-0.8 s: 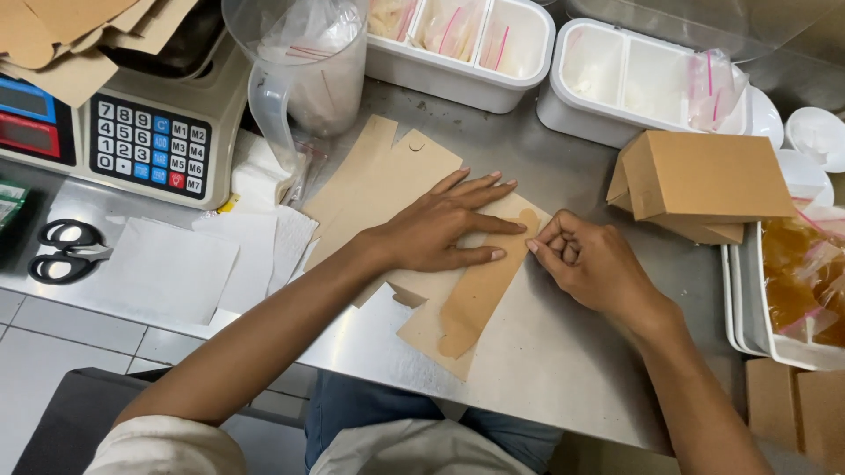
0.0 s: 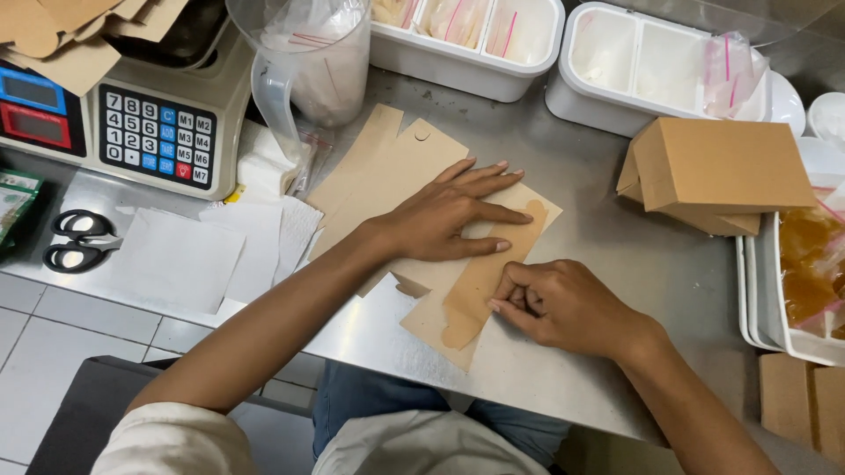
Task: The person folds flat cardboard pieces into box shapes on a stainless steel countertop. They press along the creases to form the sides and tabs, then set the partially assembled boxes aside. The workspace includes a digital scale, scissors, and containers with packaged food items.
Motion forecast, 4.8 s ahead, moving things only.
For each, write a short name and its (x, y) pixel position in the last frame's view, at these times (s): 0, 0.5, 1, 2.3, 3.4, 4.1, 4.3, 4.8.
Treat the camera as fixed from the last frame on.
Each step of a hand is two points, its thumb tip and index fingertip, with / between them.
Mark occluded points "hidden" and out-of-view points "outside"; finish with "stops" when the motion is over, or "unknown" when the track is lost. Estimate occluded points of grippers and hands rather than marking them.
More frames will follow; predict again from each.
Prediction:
left hand: (506, 249)/(529, 223) (507, 248)/(529, 221) (507, 250)/(526, 211) (508, 249)/(525, 211) (506, 243)/(525, 208) (511, 241)/(520, 205) (515, 240)/(517, 208) (538, 286)/(541, 251)
right hand: (502, 307)/(506, 307) (530, 255)/(546, 268) (540, 250)/(559, 262) (487, 321)/(512, 329) (518, 283)/(541, 292) (521, 263)/(535, 268) (563, 225)/(570, 236) (572, 233)/(562, 241)

